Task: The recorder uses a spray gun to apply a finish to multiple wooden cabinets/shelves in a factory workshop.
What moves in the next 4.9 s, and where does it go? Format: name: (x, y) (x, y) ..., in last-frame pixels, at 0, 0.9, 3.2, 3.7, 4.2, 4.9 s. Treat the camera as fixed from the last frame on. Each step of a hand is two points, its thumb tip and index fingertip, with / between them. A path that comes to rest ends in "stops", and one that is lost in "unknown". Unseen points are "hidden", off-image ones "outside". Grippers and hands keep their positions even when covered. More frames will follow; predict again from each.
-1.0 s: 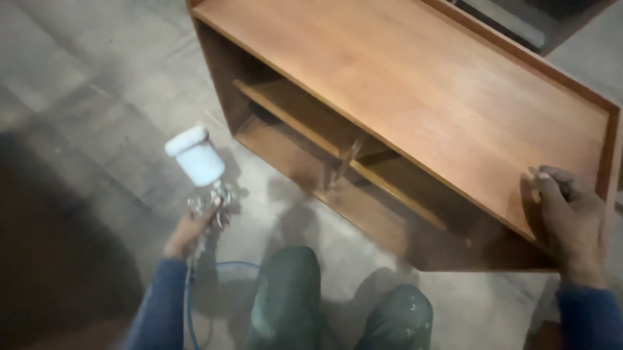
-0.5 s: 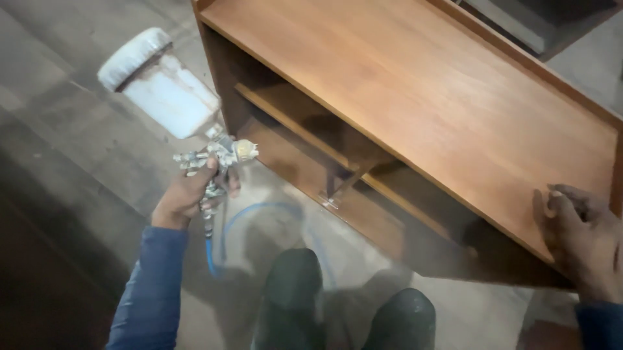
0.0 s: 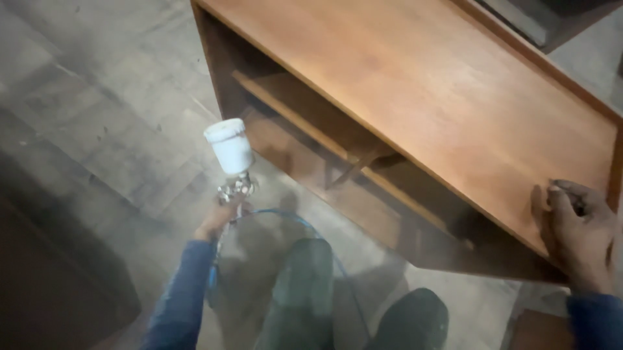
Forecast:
spray gun with white cup: (234, 167) outside outside outside outside outside
blue air hose: (268, 211) outside hidden outside outside outside
left hand: (244, 196)/(242, 199) outside unknown
right hand: (555, 193)/(556, 194) (594, 216)/(596, 202) unknown

